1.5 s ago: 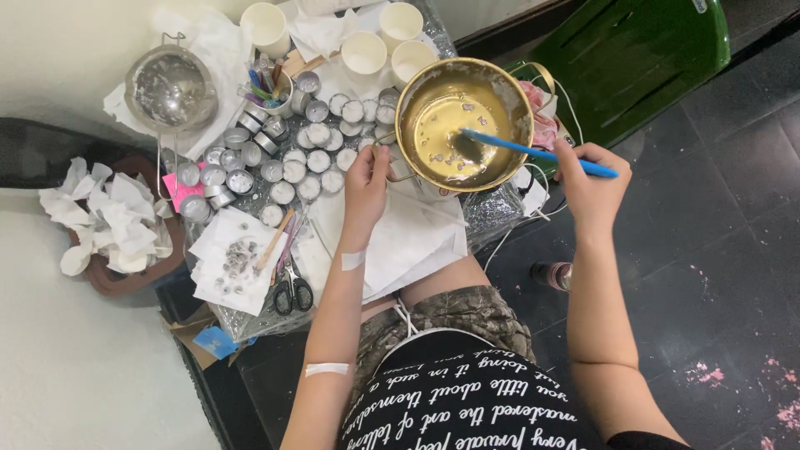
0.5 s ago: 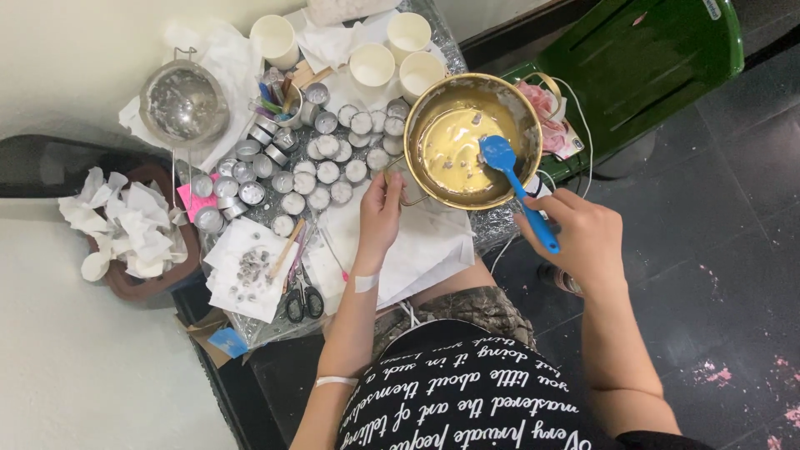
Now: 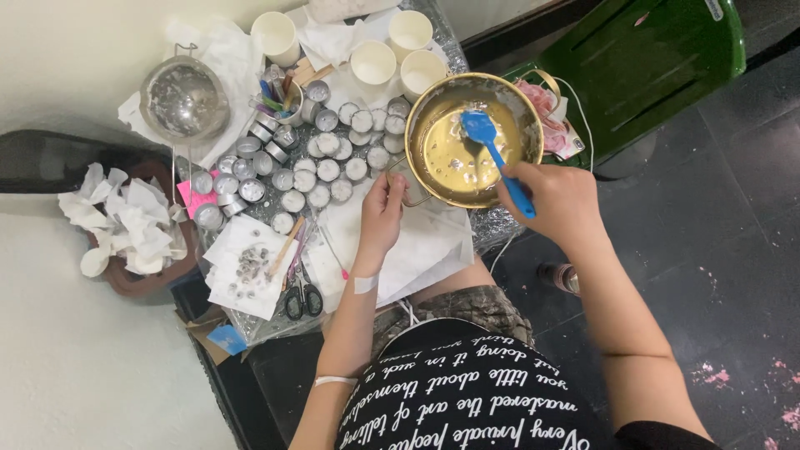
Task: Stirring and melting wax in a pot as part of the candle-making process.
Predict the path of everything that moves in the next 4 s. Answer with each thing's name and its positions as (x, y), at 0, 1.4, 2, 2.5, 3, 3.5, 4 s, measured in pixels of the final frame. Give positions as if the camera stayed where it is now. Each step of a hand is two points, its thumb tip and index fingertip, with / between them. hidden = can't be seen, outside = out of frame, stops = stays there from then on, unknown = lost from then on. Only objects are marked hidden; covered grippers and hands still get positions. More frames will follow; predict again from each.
blue silicone spatula: (498, 161) (570, 147) (501, 187) (530, 180) (495, 161) (484, 205) (546, 153)
left hand: (400, 178)/(408, 185) (394, 178)/(404, 186) (402, 185)/(409, 192) (403, 190)/(410, 196) stops
right hand: (500, 183)/(508, 173) (581, 154)/(581, 142) (497, 207)/(501, 203) (532, 193)/(541, 187) (490, 189)/(496, 182) (481, 229)/(492, 224) (553, 159)/(561, 158)

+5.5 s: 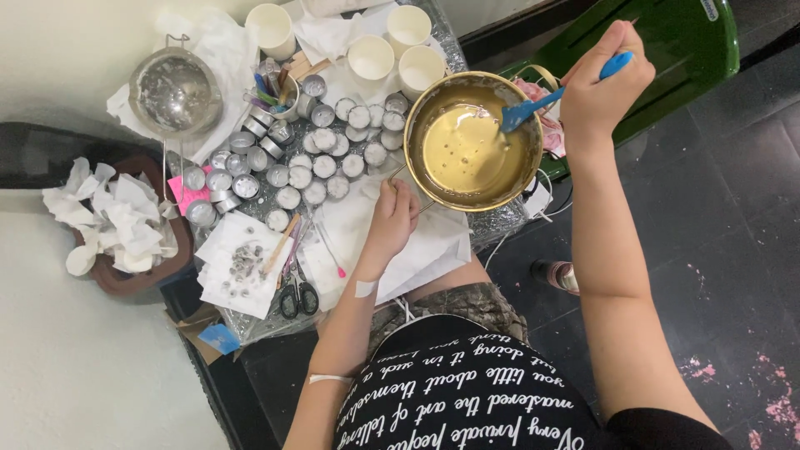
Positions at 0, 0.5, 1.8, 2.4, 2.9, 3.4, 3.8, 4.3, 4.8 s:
blue silicone spatula: (562, 91) (546, 78) (505, 167) (454, 184) (465, 146) (510, 111) (492, 63) (460, 87) (455, 127)
left hand: (405, 183)/(407, 192) (402, 176)/(401, 183) (404, 180)/(402, 183) (398, 181)/(405, 187) (399, 182)/(405, 187) (399, 178)/(407, 183) (397, 174)/(402, 177) stops
right hand: (617, 24)/(589, 58) (572, 8)/(564, 47) (513, 194)/(517, 183) (460, 197)/(454, 194) (474, 154)/(464, 155) (521, 115)/(533, 96) (506, 61)/(503, 56) (469, 88)/(467, 79) (466, 131)/(461, 124)

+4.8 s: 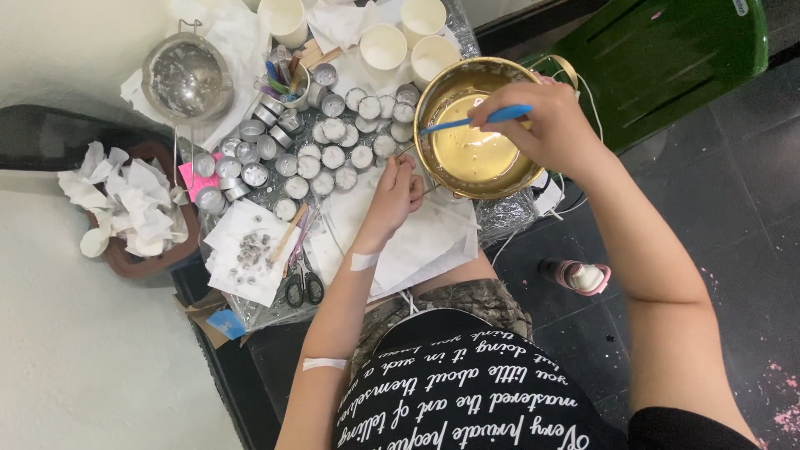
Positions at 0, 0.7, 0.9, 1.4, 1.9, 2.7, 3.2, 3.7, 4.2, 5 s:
blue silicone spatula: (474, 121) (579, 154) (569, 147) (545, 119) (564, 141) (548, 193) (540, 193) (526, 198) (481, 167) (565, 150)
left hand: (409, 164)/(415, 167) (417, 175)/(422, 177) (424, 185)/(427, 184) (426, 190)/(429, 191) (426, 192)/(430, 191) (415, 178)/(424, 182) (413, 176)/(422, 182) (398, 171)/(411, 171) (402, 169)/(413, 179) (406, 176)/(416, 184)
right hand: (484, 126)/(480, 119) (591, 155)/(605, 157) (579, 150)/(588, 154) (553, 119)/(562, 126) (580, 131)/(587, 148) (565, 179)/(576, 197) (553, 184)/(566, 197) (536, 188)/(547, 197) (493, 169)/(503, 170) (582, 147)/(597, 147)

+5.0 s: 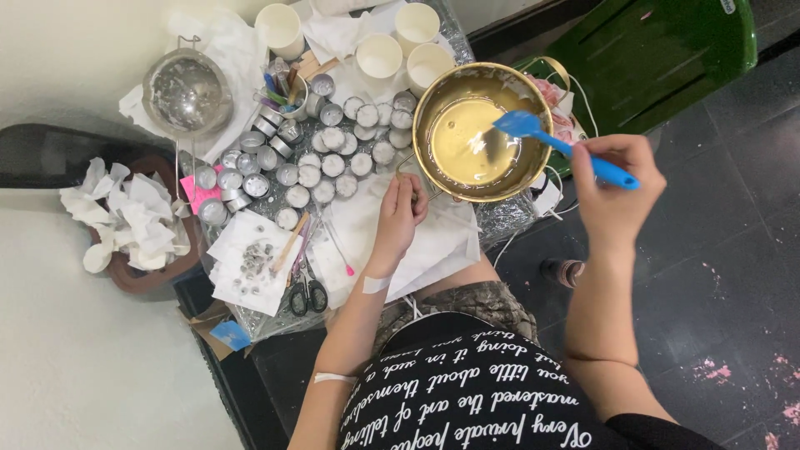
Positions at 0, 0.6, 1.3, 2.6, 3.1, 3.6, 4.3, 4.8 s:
blue silicone spatula: (564, 149) (557, 119) (566, 137) (582, 107) (620, 107) (575, 144) (500, 167) (487, 171)
right hand: (580, 145)/(595, 145) (564, 118)/(579, 122) (570, 138)/(586, 138) (589, 119)/(604, 111) (633, 109)/(651, 106) (564, 139)/(582, 129) (509, 148)/(522, 161) (506, 165)/(502, 173)

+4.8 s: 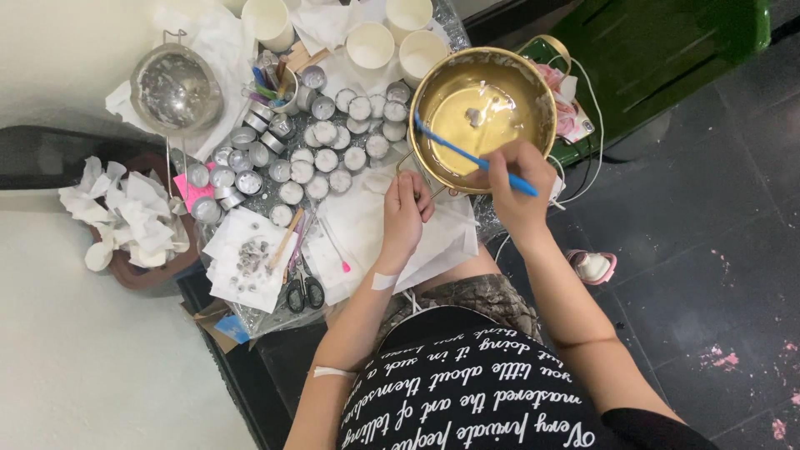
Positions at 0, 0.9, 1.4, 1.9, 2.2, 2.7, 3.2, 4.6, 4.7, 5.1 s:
blue silicone spatula: (476, 160) (490, 152) (517, 78) (492, 67) (476, 100) (535, 176) (511, 186) (520, 96) (526, 88) (498, 96)
right hand: (495, 154)/(492, 161) (505, 149)/(516, 162) (526, 78)/(526, 69) (498, 60)/(495, 57) (486, 99)/(479, 94) (537, 161)/(555, 174) (512, 183)/(525, 184) (518, 101)/(528, 90) (527, 92)/(537, 84) (500, 101)/(509, 89)

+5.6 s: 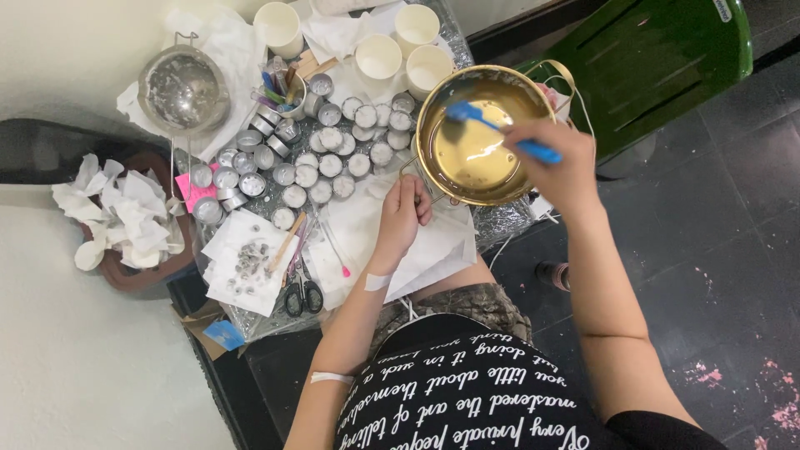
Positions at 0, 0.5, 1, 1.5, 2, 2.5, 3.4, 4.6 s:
blue silicone spatula: (502, 131) (530, 196) (545, 181) (541, 191) (558, 193) (557, 191) (524, 170) (504, 168)
right hand: (509, 148)/(511, 137) (537, 215)/(537, 205) (549, 199)/(549, 186) (549, 208)/(548, 200) (582, 179)/(577, 200) (591, 168)/(574, 191) (556, 156)/(547, 174) (554, 156)/(519, 163)

